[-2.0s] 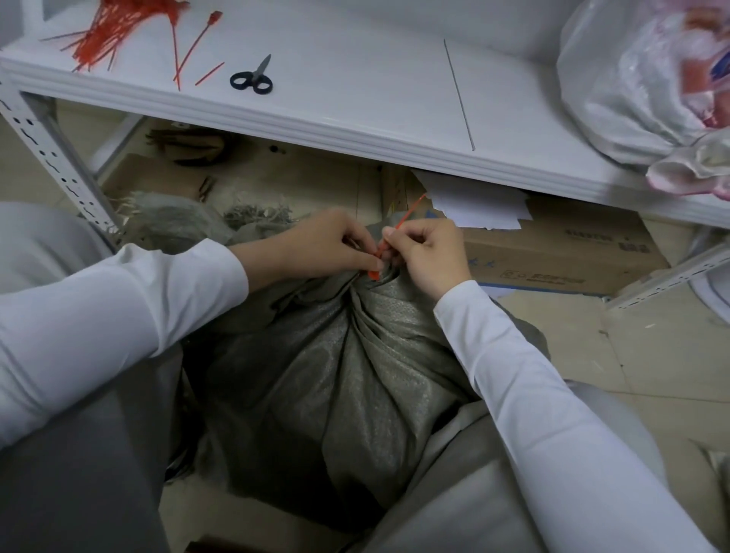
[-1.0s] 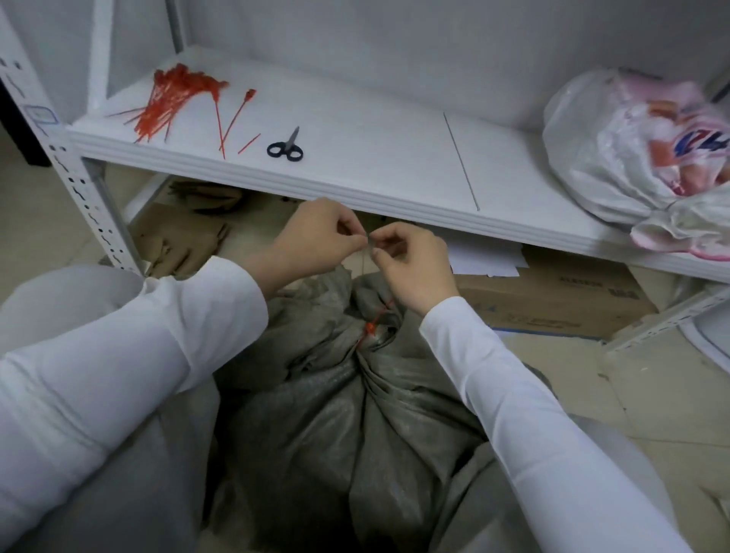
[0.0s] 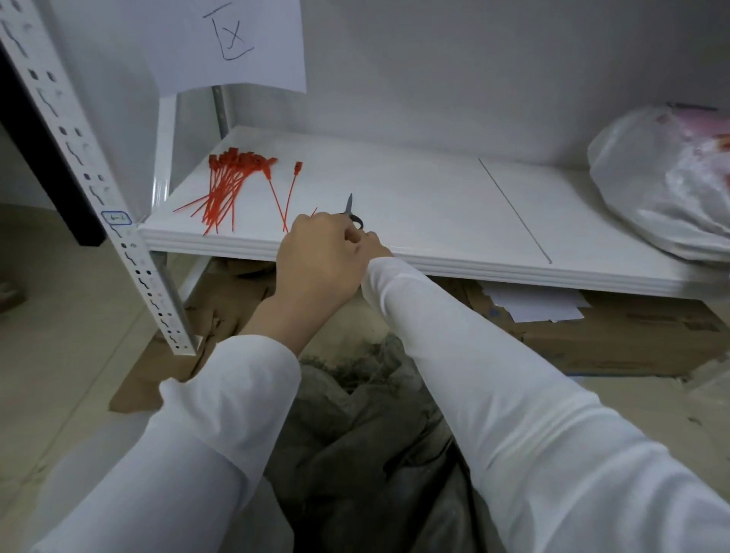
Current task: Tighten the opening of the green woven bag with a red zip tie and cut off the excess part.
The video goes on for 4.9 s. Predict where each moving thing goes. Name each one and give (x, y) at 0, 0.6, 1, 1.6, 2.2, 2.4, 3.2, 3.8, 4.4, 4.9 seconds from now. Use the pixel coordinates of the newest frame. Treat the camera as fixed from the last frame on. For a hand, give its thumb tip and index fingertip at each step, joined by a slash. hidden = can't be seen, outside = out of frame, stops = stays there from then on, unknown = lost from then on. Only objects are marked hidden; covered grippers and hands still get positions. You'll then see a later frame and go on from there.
black-handled scissors: (349, 214) (352, 216) (367, 226) (439, 293) (497, 324) (508, 334) (535, 342) (524, 378) (503, 416) (483, 413)
red zip tie: (469, 414) (469, 414) (469, 414) (469, 414) (469, 414) (469, 414) (464, 409) (457, 409) stops
left hand: (367, 228)/(357, 236) (359, 233)/(354, 229) (361, 237)/(356, 230) (445, 298)/(422, 330) (502, 340)/(497, 369) (515, 349)/(506, 378) (495, 351)/(492, 354) (474, 368)/(474, 384) (479, 356)/(477, 360) (483, 362)/(481, 364)
right hand: (344, 252)/(342, 238) (355, 241)/(356, 230) (367, 246)/(367, 236) (436, 334)/(431, 292) (503, 340)/(515, 354) (515, 345)/(503, 361) (530, 374)/(528, 370) (522, 402)/(542, 411) (510, 451)/(535, 435) (490, 437)/(522, 434)

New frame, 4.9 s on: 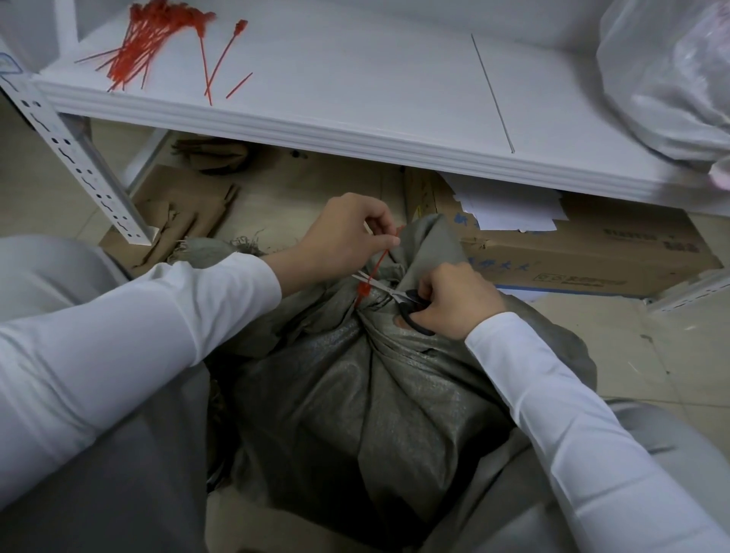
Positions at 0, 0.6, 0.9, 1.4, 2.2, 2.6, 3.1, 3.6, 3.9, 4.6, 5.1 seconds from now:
red zip tie: (364, 290) (363, 290) (362, 290) (359, 288) (359, 287) (356, 284) (357, 281) stops
left hand: (397, 240)/(392, 241) (400, 240)/(395, 242) (399, 239)/(394, 239) (404, 240)/(397, 242) (404, 242)/(399, 243) (400, 234)/(394, 234) (404, 235)/(398, 235) (405, 237)/(398, 238) (402, 227)/(395, 228) (407, 234)/(401, 235) (400, 232)/(395, 234)
right hand: (398, 316)/(430, 314) (400, 308)/(423, 304) (408, 310)/(429, 303) (388, 304)/(410, 290) (389, 306)/(416, 296) (398, 306)/(425, 296) (393, 306)/(419, 295) (388, 304)/(414, 292) (395, 305)/(426, 296) (388, 301)/(416, 297) (395, 304)/(420, 300)

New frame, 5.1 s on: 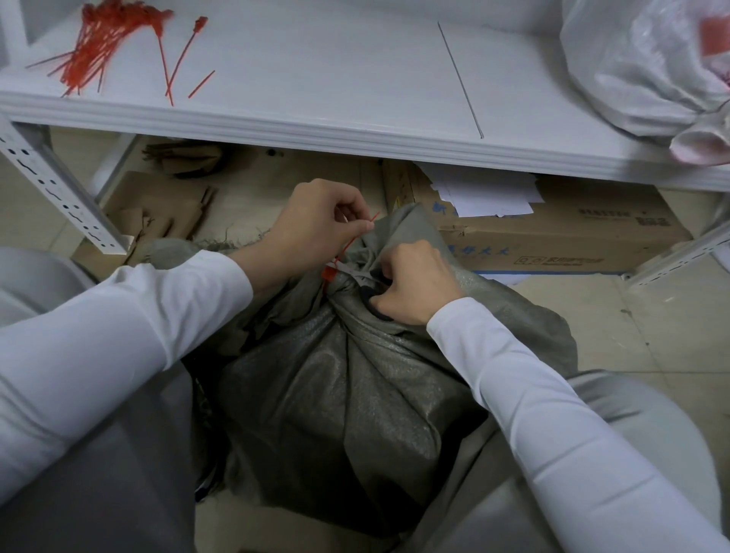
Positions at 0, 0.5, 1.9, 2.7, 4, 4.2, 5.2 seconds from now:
black-handled scissors: (368, 280) (366, 278) (358, 280) (368, 225) (256, 73) (249, 76) (219, 63)
red zip tie tail piece: hidden hidden (360, 213) (307, 140) (194, 36) (189, 31) (183, 52)
left hand: (371, 223)/(366, 225) (373, 219)/(367, 224) (370, 193)/(364, 197) (290, 113)/(294, 119) outside/(165, 2) outside (119, 17)/(107, 4)
right hand: (372, 295)/(395, 289) (369, 293)/(397, 285) (356, 285)/(382, 290) (349, 238)/(391, 256) (241, 76)/(269, 76) (245, 79)/(266, 73) (201, 86)/(202, 85)

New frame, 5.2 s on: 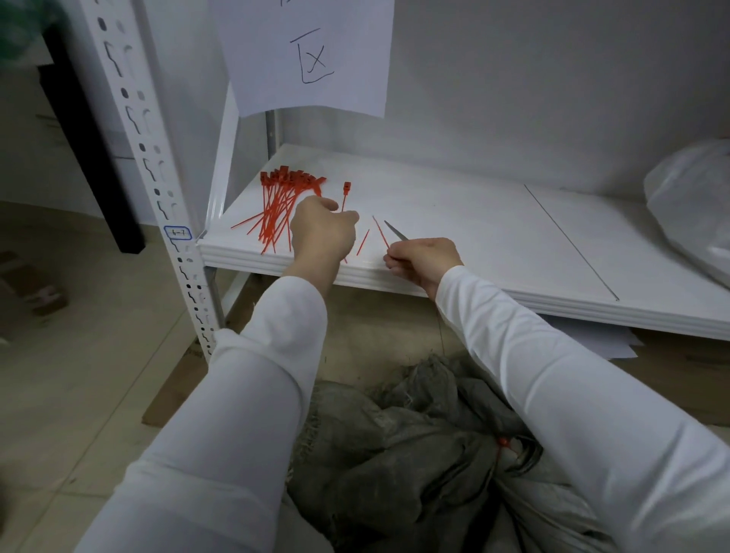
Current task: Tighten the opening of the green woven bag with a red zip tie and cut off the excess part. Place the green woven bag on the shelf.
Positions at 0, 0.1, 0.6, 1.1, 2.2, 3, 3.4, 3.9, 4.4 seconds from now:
green woven bag: (422, 468) (422, 468) (422, 468) (422, 468) outside outside outside outside hidden
red zip tie: (503, 441) (503, 441) (503, 441) (503, 441) (543, 429) (700, 419) outside outside hidden
left hand: (352, 213)/(337, 200) (348, 219)/(341, 207) (333, 222)/(336, 219) (387, 242)/(381, 244) (530, 474)/(494, 391) (634, 444)/(616, 435) outside outside unknown
right hand: (390, 256)/(390, 255) (390, 260)/(394, 257) (381, 258)/(383, 255) (418, 319)/(417, 319) (513, 453)/(518, 418) (610, 517)/(687, 439) outside outside unknown

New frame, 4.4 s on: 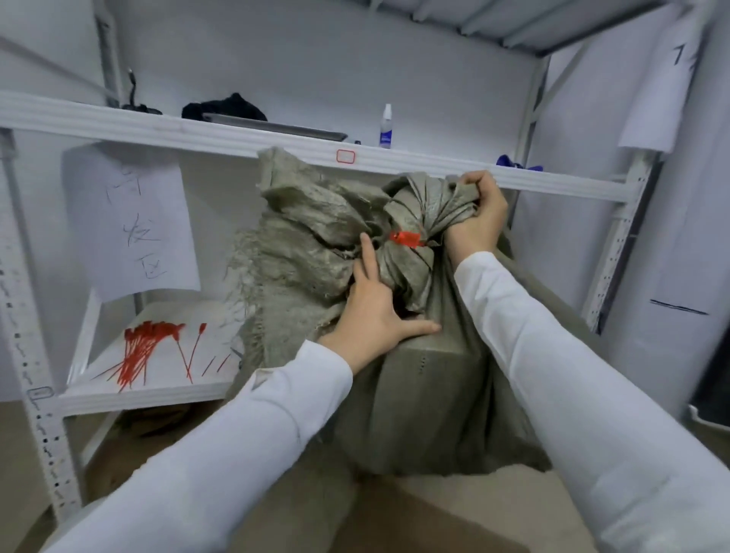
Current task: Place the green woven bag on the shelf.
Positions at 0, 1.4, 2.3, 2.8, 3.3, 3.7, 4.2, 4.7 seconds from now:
green woven bag: (422, 336) (398, 313) (402, 299) (383, 295) (391, 301) (400, 301) (398, 297) (389, 292)
red zip tie: (406, 238) (355, 255) (353, 224) (354, 216) (361, 220) (365, 219) stops
left hand: (440, 325)/(377, 238) (368, 358)/(337, 275) (363, 304)/(340, 241) (325, 272)/(312, 237) (399, 355)/(383, 289) (404, 334)/(383, 281) (400, 307)/(380, 268) (399, 327)/(396, 279)
right hand: (452, 202)/(456, 187) (344, 318)/(369, 272) (364, 311)/(388, 281) (353, 294)/(380, 270) (388, 322)/(418, 285) (426, 383)/(425, 316) (425, 362)/(423, 314) (416, 309)/(411, 299)

